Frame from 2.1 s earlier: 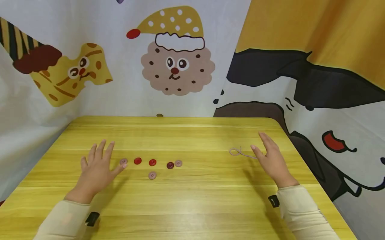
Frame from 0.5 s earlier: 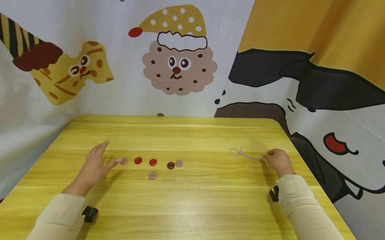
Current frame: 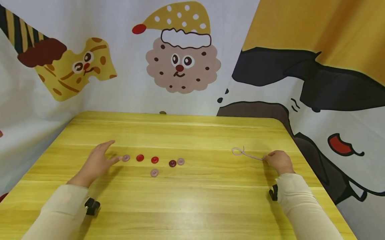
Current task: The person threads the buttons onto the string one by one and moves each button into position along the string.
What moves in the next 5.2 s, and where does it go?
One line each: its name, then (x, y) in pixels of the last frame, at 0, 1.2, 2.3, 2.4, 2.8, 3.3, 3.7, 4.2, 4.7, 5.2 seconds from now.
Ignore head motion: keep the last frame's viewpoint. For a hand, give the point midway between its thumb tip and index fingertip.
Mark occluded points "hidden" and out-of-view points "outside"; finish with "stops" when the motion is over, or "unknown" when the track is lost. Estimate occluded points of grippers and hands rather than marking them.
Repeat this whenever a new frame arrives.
pale pink button: (126, 158) (126, 158) (126, 158) (126, 158) (127, 158) (127, 157) (126, 155) (127, 150) (135, 147) (148, 146)
left hand: (119, 149) (126, 155) (127, 159) (128, 160) (128, 162) (127, 162) (127, 158) (129, 152) (137, 149) (149, 148)
right hand: (269, 158) (267, 158) (266, 157) (266, 157) (266, 154) (265, 153) (264, 153) (263, 148) (259, 144) (251, 144)

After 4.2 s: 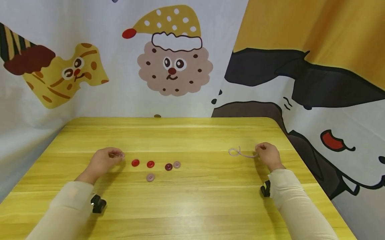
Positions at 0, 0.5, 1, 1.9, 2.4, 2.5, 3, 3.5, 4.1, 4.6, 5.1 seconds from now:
pale pink button: (122, 155) (129, 152) (143, 150) (165, 151) (176, 151) (178, 151) (185, 151) (190, 153) (194, 154) (196, 154) (198, 155)
thin pink string: (239, 153) (239, 153) (238, 153) (230, 153) (220, 157) (219, 158) (227, 156) (224, 157) (220, 158) (218, 158) (230, 156)
left hand: (123, 157) (131, 153) (144, 152) (169, 153) (179, 152) (181, 152) (188, 153) (194, 156) (198, 156) stops
right hand: (258, 147) (254, 143) (246, 144) (232, 148) (225, 149) (223, 150) (218, 151) (214, 155) (209, 156) (205, 157) (203, 158)

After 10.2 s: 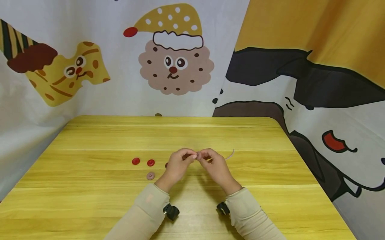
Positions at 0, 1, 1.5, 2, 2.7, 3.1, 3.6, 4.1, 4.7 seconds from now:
pale pink button: (199, 156) (199, 157) (198, 157) (201, 156) (207, 155) (212, 154) (215, 153) (217, 154) (220, 155)
thin pink string: (227, 158) (226, 158) (227, 158) (197, 156) (202, 155) (206, 154) (208, 154) stops
right hand: (198, 157) (197, 157) (197, 159) (201, 159) (207, 157) (211, 156) (216, 155) (218, 156) (221, 157)

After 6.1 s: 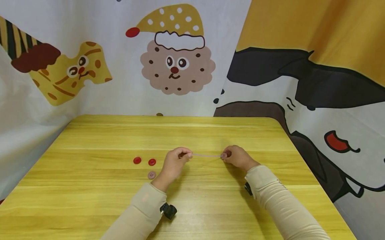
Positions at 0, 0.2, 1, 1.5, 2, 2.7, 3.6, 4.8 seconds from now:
thin pink string: (212, 157) (212, 157) (211, 157) (208, 158) (206, 159) (206, 160) (206, 160) (227, 158)
left hand: (193, 155) (193, 155) (193, 155) (193, 156) (194, 156) (194, 157) (192, 156) (152, 144)
right hand: (224, 158) (225, 157) (218, 154) (211, 156) (204, 157) (194, 160) (194, 160) (197, 159)

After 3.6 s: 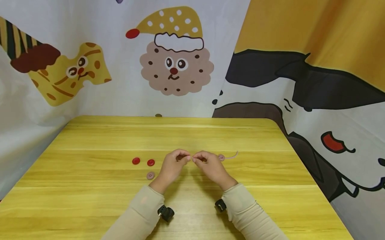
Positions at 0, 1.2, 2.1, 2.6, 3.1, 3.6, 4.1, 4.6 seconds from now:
thin pink string: (205, 160) (226, 158) stops
left hand: (191, 156) (151, 145) (139, 150) (138, 155) (139, 160) stops

